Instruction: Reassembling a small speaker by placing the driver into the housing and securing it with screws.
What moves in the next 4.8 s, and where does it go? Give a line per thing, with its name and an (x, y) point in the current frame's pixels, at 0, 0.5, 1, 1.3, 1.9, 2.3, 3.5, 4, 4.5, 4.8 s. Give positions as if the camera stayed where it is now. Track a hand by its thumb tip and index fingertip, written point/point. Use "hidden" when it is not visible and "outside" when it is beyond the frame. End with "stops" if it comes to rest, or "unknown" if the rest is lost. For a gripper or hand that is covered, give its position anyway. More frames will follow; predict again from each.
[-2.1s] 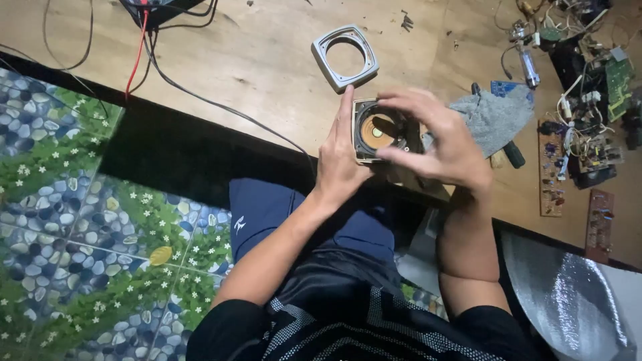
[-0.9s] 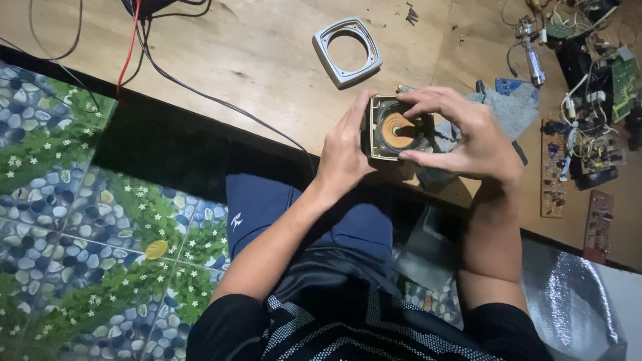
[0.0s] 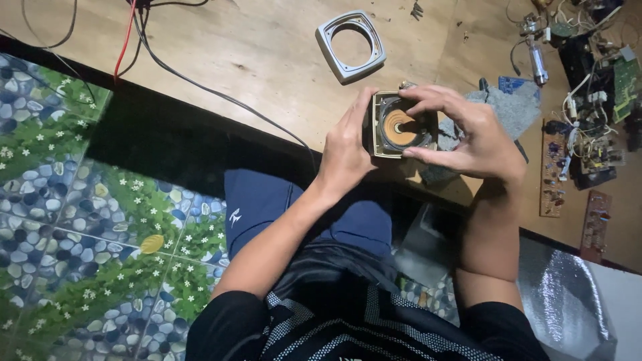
silver speaker front frame: (351, 46) (351, 46) (351, 46) (351, 46) (351, 46) (348, 45) (404, 124) stops
left hand: (405, 146)/(375, 85) (405, 146)/(375, 86) (405, 147)/(373, 87) (397, 148)/(372, 90) (396, 147)/(371, 90) (387, 145)/(358, 94) (382, 143)/(362, 89) (390, 145)/(375, 93) (388, 146)/(366, 88) (383, 143)/(365, 88)
right hand: (408, 151)/(409, 112) (408, 151)/(410, 115) (411, 152)/(411, 116) (410, 157)/(409, 114) (398, 80)/(404, 34) (343, 72)/(357, 8) (412, 171)/(404, 85) (412, 167)/(405, 84) (413, 166)/(398, 84) (411, 167)/(399, 85)

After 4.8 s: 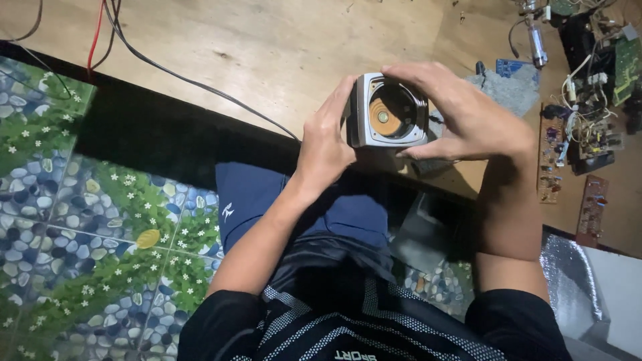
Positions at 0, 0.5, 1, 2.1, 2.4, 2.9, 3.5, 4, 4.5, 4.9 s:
square speaker housing: (381, 114) (380, 114) (377, 114) (376, 114) (383, 113) (383, 116) (381, 94) (382, 80) (376, 87) (378, 82)
speaker driver with orange center: (388, 113) (384, 112) (382, 112) (376, 111) (380, 112) (379, 116) (378, 93) (378, 78) (372, 88) (373, 80)
silver speaker front frame: (392, 110) (387, 109) (386, 109) (383, 109) (390, 109) (392, 111) (389, 81) (385, 75) (385, 70) (381, 74)
left hand: (375, 133)/(354, 75) (391, 142)/(340, 58) (381, 134)/(353, 68) (383, 137)/(347, 69) (386, 162)/(356, 59) (376, 156)/(367, 59) (387, 142)/(358, 35) (402, 122)/(347, 30) (387, 110)/(341, 70) (400, 119)/(349, 44)
right hand: (403, 157)/(390, 71) (395, 161)/(387, 71) (397, 157)/(386, 71) (370, 157)/(383, 67) (375, 158)/(390, 68) (375, 161)/(389, 65) (366, 132)/(395, 45) (365, 128)/(393, 42) (352, 113)/(401, 42) (361, 130)/(403, 43)

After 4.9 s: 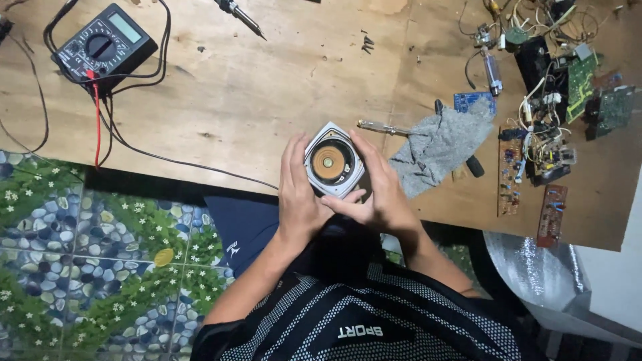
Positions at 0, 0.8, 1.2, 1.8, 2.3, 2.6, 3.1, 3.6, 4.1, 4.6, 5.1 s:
clear-handled tester screwdriver: (384, 128) (384, 128) (384, 128) (378, 121) (370, 111) (385, 100) (363, 120) stops
small dark screw: hidden hidden hidden hidden hidden hidden hidden (364, 48) (339, 140) (340, 140) (333, 142)
left hand: (356, 188)/(306, 138) (338, 200)/(316, 145) (344, 198)/(294, 132) (351, 194)/(313, 146) (352, 192)/(309, 141) (352, 193)/(308, 142) (353, 193)/(311, 144) (352, 194)/(310, 145) stops
right hand: (325, 202)/(351, 132) (331, 206)/(345, 123) (320, 201)/(336, 118) (350, 155)/(364, 92) (370, 116)/(372, 107) (387, 103)/(393, 86) (365, 51)/(360, 47) (369, 52)/(365, 50) (341, 139)/(339, 138) (345, 138)/(343, 138) (340, 138)/(350, 139)

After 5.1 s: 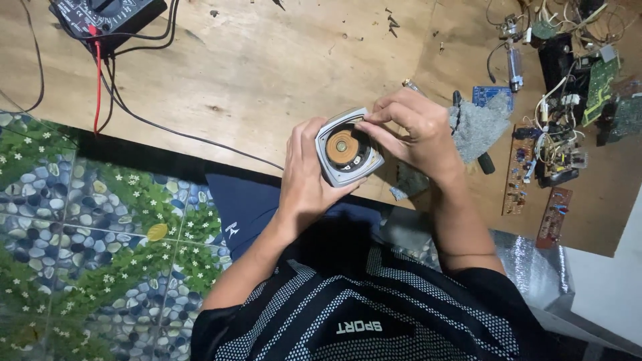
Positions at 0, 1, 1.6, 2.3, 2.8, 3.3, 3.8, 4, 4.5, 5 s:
silver speaker front frame: (349, 148) (349, 145) (349, 146) (351, 149) (389, 126) (434, 80) (418, 71) (424, 66) (415, 89) (389, 119)
clear-handled tester screwdriver: (410, 86) (417, 94) (421, 95) (408, 90) stops
small dark screw: (355, 122) (360, 118) (361, 120) hidden hidden hidden hidden hidden (387, 55) (387, 55)
left hand: (364, 182)/(328, 118) (364, 180)/(327, 113) (367, 179)/(327, 115) (341, 172)/(314, 126) (359, 168)/(314, 130) (363, 168)/(315, 130) (364, 167)/(316, 128) (364, 167)/(315, 128) (362, 167)/(313, 129) (364, 170)/(316, 120)
right hand: (362, 119)/(373, 120) (408, 118)/(411, 101) (419, 104)/(427, 80) (332, 183)/(372, 113) (373, 167)/(415, 87) (471, 79)/(439, 80) (449, 59)/(430, 49) (449, 64)/(453, 45) (426, 104)/(429, 79) (383, 146)/(394, 123)

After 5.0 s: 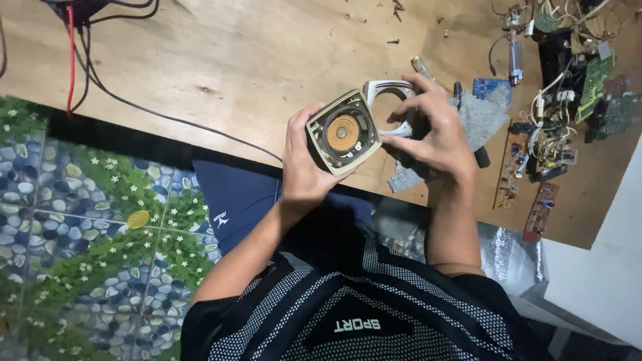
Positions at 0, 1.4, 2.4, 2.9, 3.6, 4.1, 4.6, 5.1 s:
silver speaker front frame: (390, 108) (352, 136) (343, 132) (343, 130) (342, 131) (350, 135) (358, 122) (352, 137)
left hand: (364, 162)/(316, 107) (356, 165)/(317, 97) (347, 155)/(316, 100) (347, 153)/(317, 98) (347, 152)/(316, 98) (330, 147)/(316, 99) (353, 161)/(313, 97) (342, 149)/(315, 98)
right hand: (383, 136)/(396, 113) (359, 166)/(349, 98) (348, 168)/(338, 95) (348, 165)/(337, 92) (352, 165)/(336, 94) (358, 167)/(342, 96) (363, 179)/(357, 85) (362, 177)/(339, 105)

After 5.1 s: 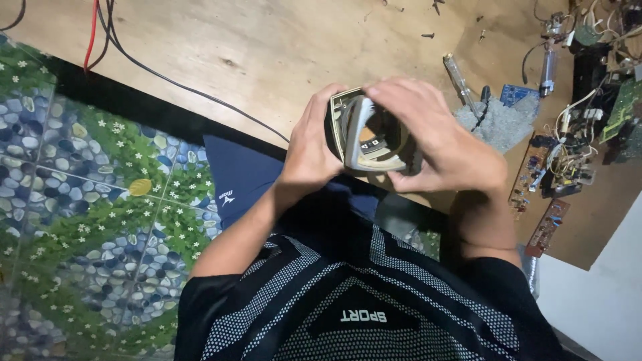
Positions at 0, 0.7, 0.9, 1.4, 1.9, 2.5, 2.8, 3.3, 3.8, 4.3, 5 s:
square speaker housing: (356, 128) (353, 129) (355, 130) (352, 131) (358, 129) (369, 130) (374, 130) (374, 126) (359, 128) (365, 142) (363, 140)
silver speaker front frame: (379, 133) (374, 129) (364, 127) (361, 128) (364, 127) (373, 127) (375, 129) (376, 126) (361, 124) (369, 142) (367, 141)
left hand: (364, 144)/(344, 88) (366, 153)/(342, 88) (362, 152)/(341, 83) (359, 151)/(341, 84) (372, 157)/(338, 75) (387, 180)/(347, 93) (391, 177)/(343, 85) (388, 165)/(343, 75) (354, 159)/(324, 77) (388, 172)/(349, 105) (376, 175)/(352, 100)
right hand: (383, 175)/(371, 98) (380, 167)/(359, 91) (368, 164)/(345, 89) (372, 162)/(340, 92) (366, 169)/(343, 91) (376, 168)/(375, 81) (374, 179)/(374, 86) (410, 192)/(435, 43) (347, 161)/(375, 48) (371, 121)/(356, 88) (350, 146)/(363, 91)

